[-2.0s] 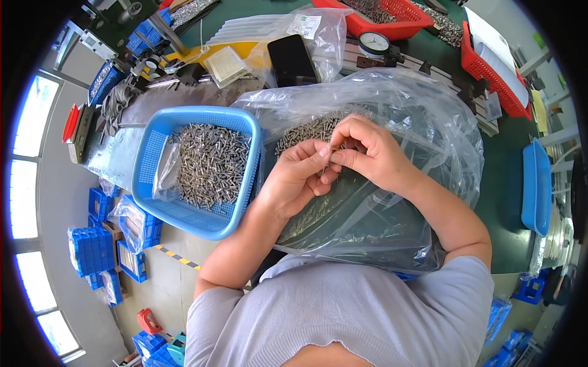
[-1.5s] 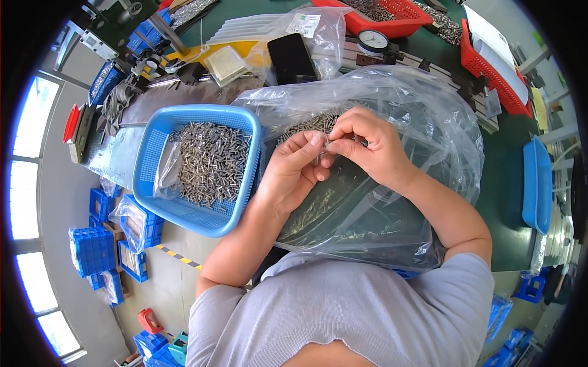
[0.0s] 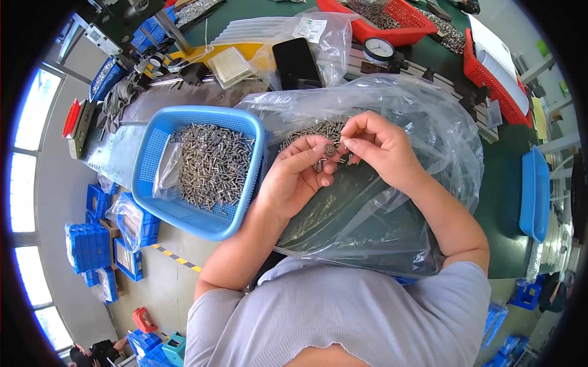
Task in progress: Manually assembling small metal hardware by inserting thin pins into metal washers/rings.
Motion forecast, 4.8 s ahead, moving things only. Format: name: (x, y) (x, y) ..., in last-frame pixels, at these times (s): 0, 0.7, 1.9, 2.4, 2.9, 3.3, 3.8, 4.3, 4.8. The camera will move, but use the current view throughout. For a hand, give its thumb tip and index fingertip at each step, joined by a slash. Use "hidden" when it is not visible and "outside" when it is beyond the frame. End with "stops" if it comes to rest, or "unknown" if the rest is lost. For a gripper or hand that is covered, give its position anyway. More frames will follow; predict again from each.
round metal ring: (330, 150) (332, 151) (336, 156) (334, 159) (331, 156) (309, 133) (308, 136) (329, 152) (333, 154)
small bunch of metal pins: (319, 165) (323, 167) (325, 171) (326, 173) (324, 172) (303, 152) (304, 153) (320, 167) (323, 170)
thin metal pin: (339, 143) (347, 141) (338, 150) (337, 157) (335, 153) hidden hidden hidden hidden
left hand: (318, 145)/(327, 144) (319, 144)/(333, 146) (324, 147)/(337, 150) (325, 147)/(338, 150) (324, 145)/(336, 153) (297, 131)/(308, 131) (298, 132)/(306, 131) (317, 141)/(327, 146) (322, 144)/(334, 149)
right hand: (349, 144)/(347, 140) (351, 138)/(348, 138) (347, 151)/(347, 146) (346, 154)/(345, 149) (341, 158)/(340, 146) (338, 159)/(337, 151) (335, 175)/(337, 168) (348, 144)/(350, 139) (344, 150)/(344, 147)

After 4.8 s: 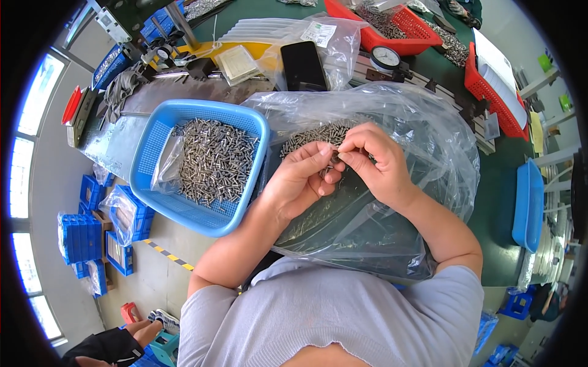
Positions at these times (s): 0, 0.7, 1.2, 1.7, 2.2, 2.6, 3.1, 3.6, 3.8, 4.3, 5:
right hand: (346, 153)/(347, 150) (340, 162)/(338, 148) (342, 161)/(341, 152) (345, 153)/(347, 149) (343, 156)/(346, 152) (344, 155)/(347, 152) (347, 149)/(349, 147) (344, 153)/(346, 152) (340, 157)/(342, 152) (343, 154)/(348, 147) (346, 166)/(348, 163)

